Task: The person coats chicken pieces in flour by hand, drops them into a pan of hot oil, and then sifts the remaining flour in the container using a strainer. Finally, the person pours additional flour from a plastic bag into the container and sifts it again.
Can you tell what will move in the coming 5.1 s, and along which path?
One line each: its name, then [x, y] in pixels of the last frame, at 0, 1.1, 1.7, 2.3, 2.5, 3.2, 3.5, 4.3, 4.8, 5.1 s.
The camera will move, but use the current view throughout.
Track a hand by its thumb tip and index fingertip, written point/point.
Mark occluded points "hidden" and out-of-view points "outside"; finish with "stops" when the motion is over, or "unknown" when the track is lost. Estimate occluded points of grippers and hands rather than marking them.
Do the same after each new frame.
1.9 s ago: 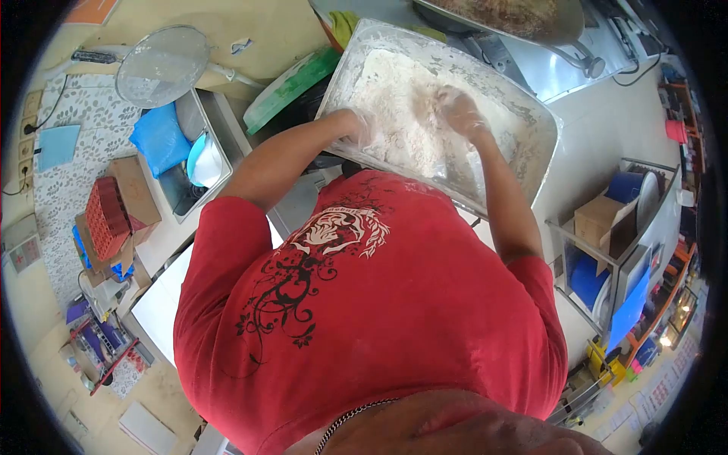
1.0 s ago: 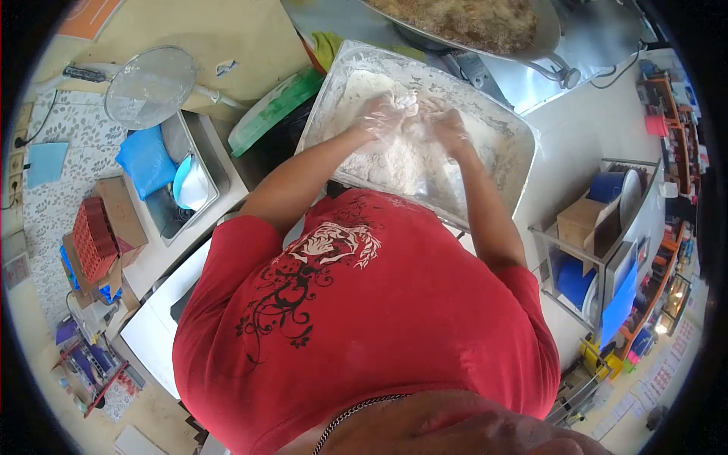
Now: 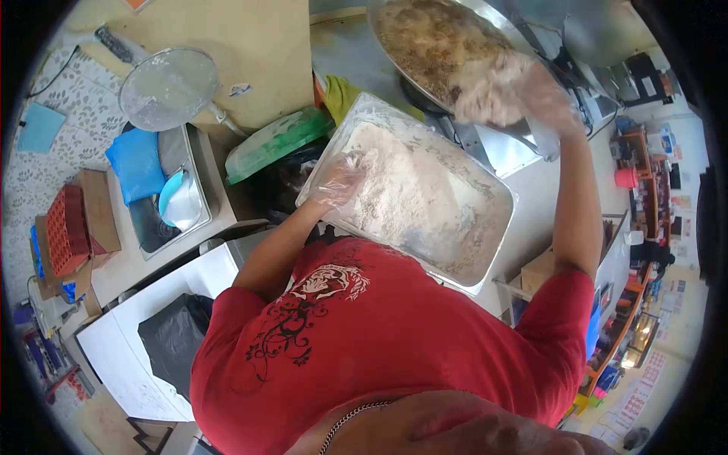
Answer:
flour-coated chicken piece: hidden hidden [368, 184] [373, 188] [374, 189] [380, 194] [387, 183] [427, 180] [522, 105] [465, 50]
left hand: [364, 171]/[360, 167] [355, 215]/[355, 206] [376, 162]/[368, 161] [379, 223]/[365, 210] [382, 225]/[369, 217] [387, 186]/[381, 192] [360, 164]/[356, 161] [388, 170]/[388, 168] [380, 181]/[383, 174] [373, 186]/[369, 183]
right hand: [503, 89]/[509, 80] [386, 233]/[375, 215] [380, 187]/[380, 183] [364, 182]/[369, 183] [391, 196]/[390, 195] [377, 206]/[379, 202] [394, 187]/[393, 183] [438, 184]/[439, 183] [539, 106]/[533, 91] [484, 53]/[485, 44]

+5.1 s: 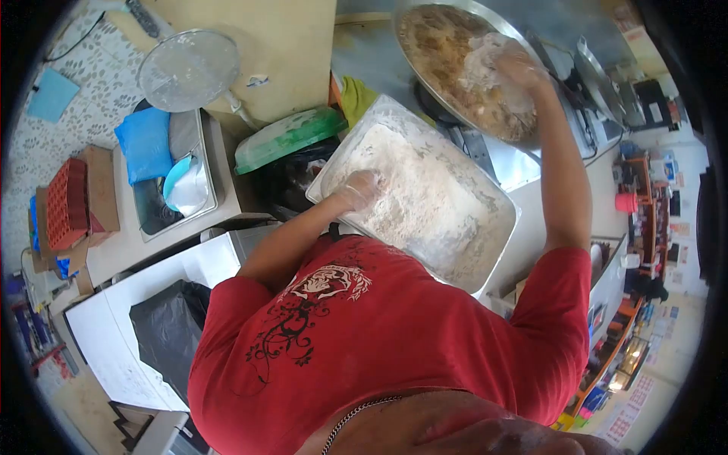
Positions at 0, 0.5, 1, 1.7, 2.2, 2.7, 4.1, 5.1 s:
flour-coated chicken piece: [483, 64] [443, 76] hidden hidden hidden hidden hidden hidden
flour-coated chicken piece: hidden hidden hidden hidden [394, 198] [411, 179] [416, 188] [467, 169]
left hand: [382, 188]/[378, 184] [288, 182]/[289, 182] [283, 170]/[284, 186] [376, 202]/[361, 193] [381, 192]/[379, 183] [373, 189]/[374, 183] [404, 189]/[407, 163] [400, 223]/[398, 198]
right hand: [501, 68]/[502, 60] [476, 34]/[477, 27] [475, 170]/[474, 162] [402, 173]/[404, 169] [400, 205]/[393, 204] [410, 183]/[410, 175] [418, 195]/[416, 195] [460, 174]/[455, 168]

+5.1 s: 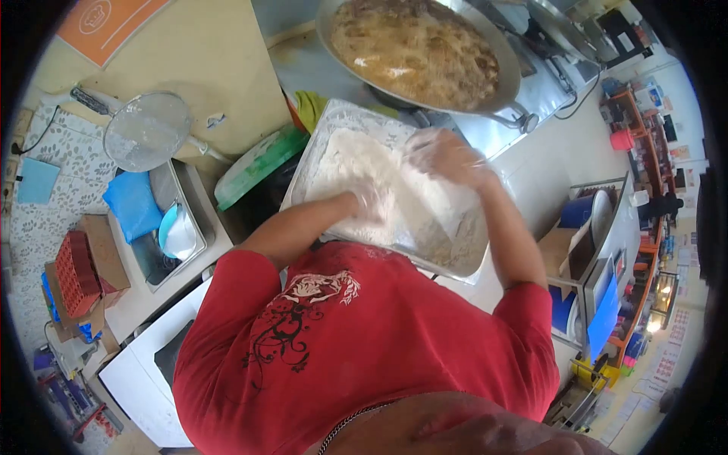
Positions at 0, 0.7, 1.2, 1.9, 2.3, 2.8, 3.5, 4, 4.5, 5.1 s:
left hand: [381, 221]/[374, 196] [366, 210]/[361, 202] [368, 160]/[353, 160] [389, 181]/[389, 169] [373, 185]/[375, 156] [306, 174]/[315, 151] [250, 185]/[261, 186] [270, 182]/[272, 187] [241, 170]/[246, 171] [267, 173]/[259, 172]
right hand: [414, 159]/[410, 154] [497, 12]/[498, 6] [442, 128]/[427, 111] [379, 196]/[375, 189] [407, 183]/[400, 177] [308, 129]/[292, 121] unknown

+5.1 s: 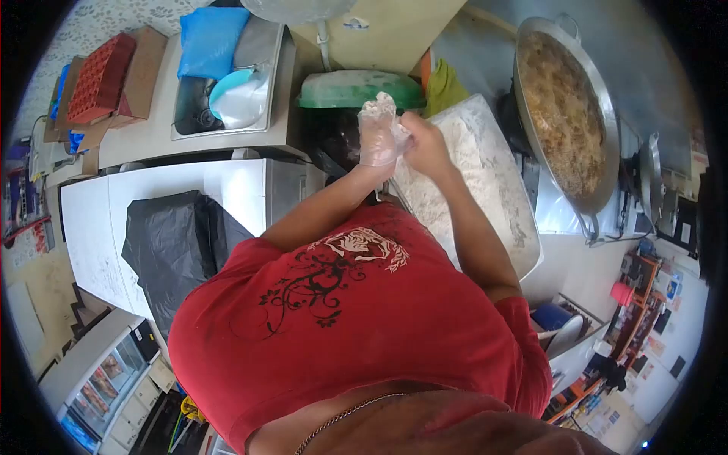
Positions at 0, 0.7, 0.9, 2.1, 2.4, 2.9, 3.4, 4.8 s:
metal flour container: [472, 188] [472, 188] [472, 188] [452, 194] [452, 191] [457, 191] [461, 201] [468, 364]
clear thin plastic bag: hidden hidden hidden hidden hidden [235, 94] [374, 144] [394, 309]
left hand: [402, 116]/[395, 109] [409, 160]/[412, 162] [387, 135]/[389, 131] [350, 147]/[346, 137] [267, 89]/[267, 84] [236, 74]/[235, 72] [377, 109]/[376, 105] [416, 305]/[413, 302]
right hand: [408, 136]/[408, 132] [471, 178]/[475, 174] [490, 181]/[494, 178] [519, 216]/[519, 198] [516, 227]/[517, 210] [523, 238]/[526, 222] [518, 283]/[519, 286] [486, 427]/[492, 421]

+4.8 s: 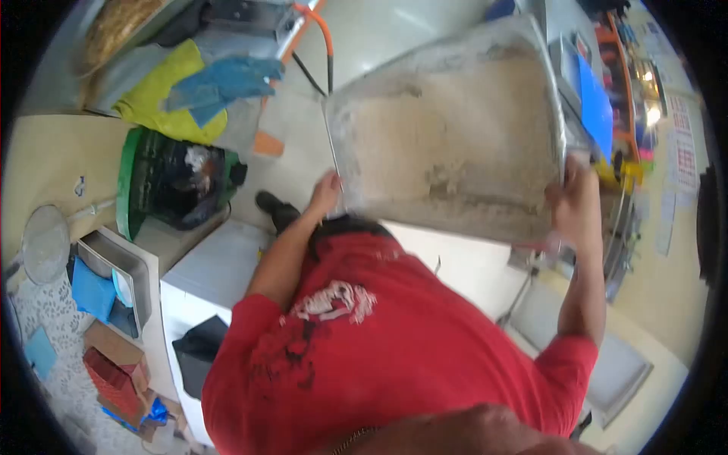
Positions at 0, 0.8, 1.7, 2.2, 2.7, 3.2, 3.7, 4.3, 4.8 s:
metal flour container: [444, 142] [440, 136] [442, 183] [464, 109] [511, 19] [558, 7] [558, 29] [557, 34] [557, 34]
round mesh strainer: [45, 243] [45, 243] [38, 268] [237, 254] [336, 78] [379, 25] outside outside outside
clear thin plastic bag: [337, 207] [231, 218] hidden hidden hidden hidden hidden hidden hidden
left hand: [343, 178]/[341, 180] [201, 207]/[202, 203] unknown
right hand: [566, 170]/[561, 153] [525, 158]/[523, 155] [502, 238]/[503, 231] [534, 138]/[533, 134] [579, 44]/[577, 42] [586, 27]/[588, 28] [571, 29]/[571, 32] outside outside

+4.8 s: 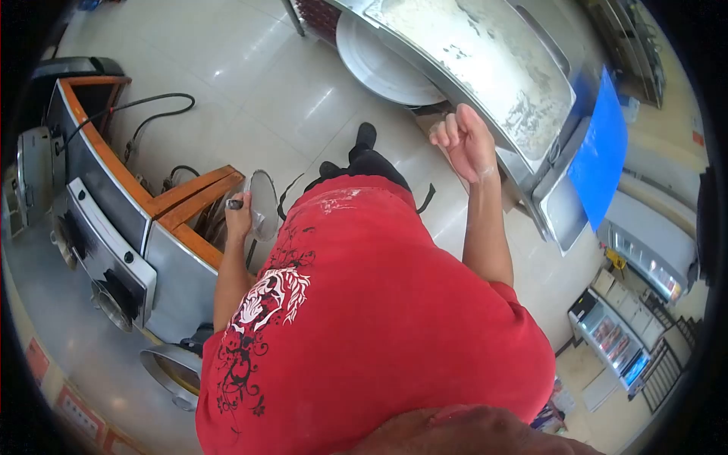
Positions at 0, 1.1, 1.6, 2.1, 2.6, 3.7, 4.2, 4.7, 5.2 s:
metal flour container: [483, 71] [483, 71] [483, 71] [483, 71] [483, 71] [483, 71] [476, 59] [474, 24] [474, 24]
round mesh strainer: [263, 205] [261, 195] [208, 170] [190, 150] [200, 141] [542, 75] [536, 83] stops
clear thin plastic bag: hidden hidden hidden hidden hidden [353, 36] [321, 21] [293, 10] outside
left hand: [248, 192]/[246, 202] [241, 186]/[244, 196] [196, 154]/[196, 166] [181, 133]/[180, 144] [189, 116]/[188, 126] [355, 9]/outside [290, 11]/outside outside outside
right hand: [468, 111]/[466, 127] [318, 11]/[305, 15] [280, 21]/[284, 32] [317, 76]/[321, 77] [267, 95]/[272, 100] [553, 117]/[548, 114] [563, 120]/[561, 129] [561, 120]/[564, 126] outside

